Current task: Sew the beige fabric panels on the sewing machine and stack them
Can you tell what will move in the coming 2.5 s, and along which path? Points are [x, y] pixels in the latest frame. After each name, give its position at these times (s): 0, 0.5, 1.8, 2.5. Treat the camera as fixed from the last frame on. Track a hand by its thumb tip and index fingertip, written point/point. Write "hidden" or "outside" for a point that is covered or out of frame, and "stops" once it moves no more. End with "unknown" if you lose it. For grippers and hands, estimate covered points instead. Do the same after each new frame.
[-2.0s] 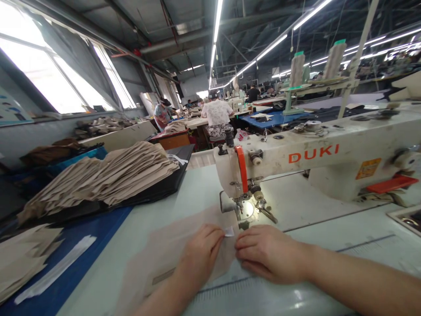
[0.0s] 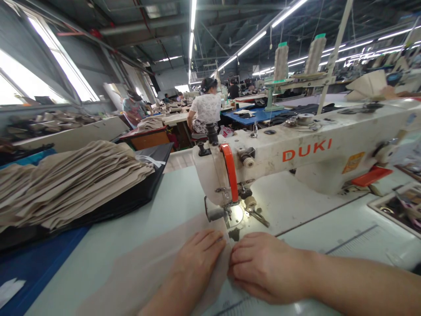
beige fabric panel with zipper: [161, 274] [158, 274] [168, 251] [169, 250]
left hand: [215, 245]/[227, 245] [216, 260]/[226, 241] [225, 235]/[232, 222] [224, 232]/[231, 221]
right hand: [236, 284]/[239, 283] [229, 249]/[230, 245] [235, 226]/[238, 231] [236, 227]/[239, 231]

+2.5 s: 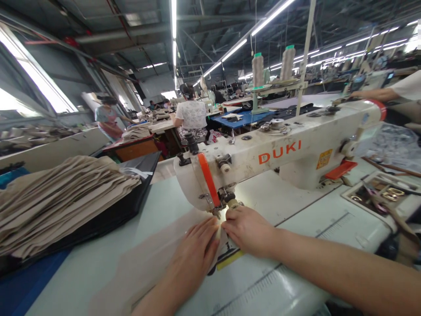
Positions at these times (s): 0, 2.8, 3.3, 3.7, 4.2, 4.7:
right hand: [226, 231]/[229, 235] [225, 277]/[215, 280] [226, 274]/[217, 277] [226, 275]/[217, 280] [224, 276]/[219, 280] [221, 267]/[223, 276]

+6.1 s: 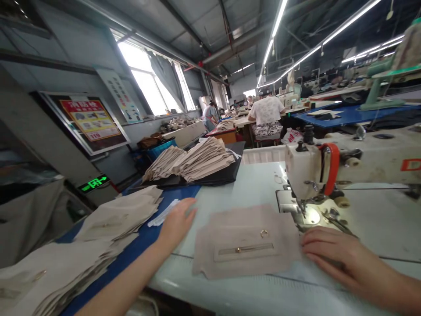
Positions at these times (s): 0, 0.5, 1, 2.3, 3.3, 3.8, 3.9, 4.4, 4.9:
beige fabric panel with zipper: [245, 242] [245, 242] [245, 242] [244, 226] [249, 223] [248, 224] [248, 224] [246, 223] [248, 218]
white label strip: hidden [171, 208] [172, 207] [297, 231] [274, 214] [273, 215] [273, 215] [272, 217] [275, 212]
left hand: [194, 210]/[196, 204] [165, 215]/[169, 218] [169, 210]/[170, 214] [287, 228]/[291, 237] [286, 219]/[294, 227] [283, 220]/[294, 228] [284, 220]/[294, 228] [286, 228]/[296, 230] [292, 228]/[296, 218]
right hand: [311, 256]/[302, 259] [309, 254]/[300, 254] [307, 259]/[293, 255] [307, 259]/[309, 264] [304, 252]/[304, 253] [305, 252]/[303, 253] [305, 251]/[304, 253] [303, 234]/[300, 232] [302, 226]/[301, 224]

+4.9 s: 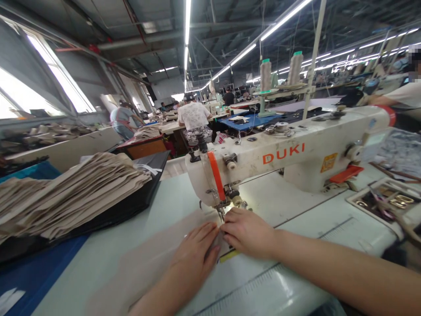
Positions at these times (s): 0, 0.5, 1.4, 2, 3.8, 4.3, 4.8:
beige fabric panel with zipper: [161, 263] [164, 260] [172, 244] [168, 251] outside [62, 180] [43, 195]
white label strip: [197, 234] hidden hidden hidden outside [77, 159] hidden
left hand: [214, 246]/[219, 229] [218, 242]/[224, 226] [219, 238]/[226, 223] [219, 236]/[225, 224] outside [60, 195]/[40, 187] outside
right hand: [222, 238]/[223, 235] [225, 231]/[227, 231] [228, 226]/[231, 231] [229, 229]/[232, 233] [226, 250]/[223, 260] [223, 250]/[222, 260] [229, 250]/[224, 259]

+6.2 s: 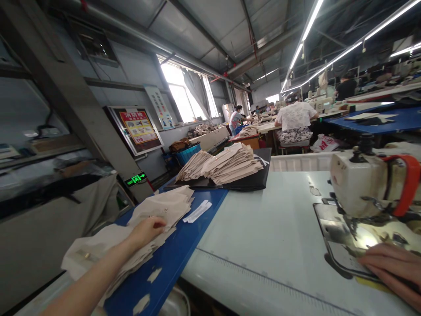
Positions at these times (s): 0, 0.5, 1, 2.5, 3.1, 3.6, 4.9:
beige fabric panel with zipper: [161, 207] [160, 207] [138, 194] [284, 254] [284, 255] [284, 255] [287, 234]
white label strip: hidden hidden hidden hidden [203, 205] [204, 205] [372, 253]
left hand: [165, 230]/[165, 230] [164, 220]/[165, 225] [130, 179]/[128, 177] [286, 249]/[289, 233] [202, 211]/[204, 216] [200, 208]/[202, 211] [365, 260]/[371, 258]

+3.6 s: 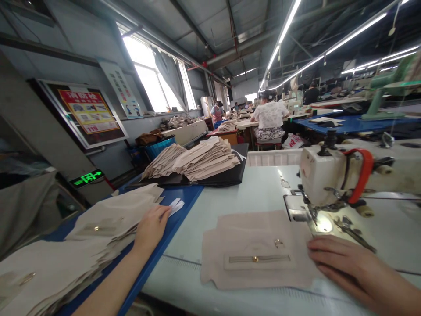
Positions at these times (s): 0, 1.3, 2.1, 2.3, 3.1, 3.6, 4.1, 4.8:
beige fabric panel with zipper: [257, 250] [261, 230] [247, 230] [247, 229] [249, 231] [250, 229] [253, 217] [254, 219]
white label strip: [174, 206] [331, 239] [308, 234] [310, 234] [290, 224] [282, 222] [283, 210] [287, 211]
left hand: [169, 210]/[172, 212] [327, 246]/[330, 244] [302, 228]/[306, 238] [304, 228]/[310, 237] [300, 228]/[307, 236] [301, 237]/[311, 237] [305, 221]/[310, 218] [310, 226]/[313, 220]
right hand: [321, 268]/[305, 259] [325, 231]/[321, 238] [323, 272]/[323, 272] [323, 272]/[324, 273] [322, 273]/[324, 273] [318, 241]/[315, 241] [316, 227]/[316, 229] [321, 226]/[322, 231]

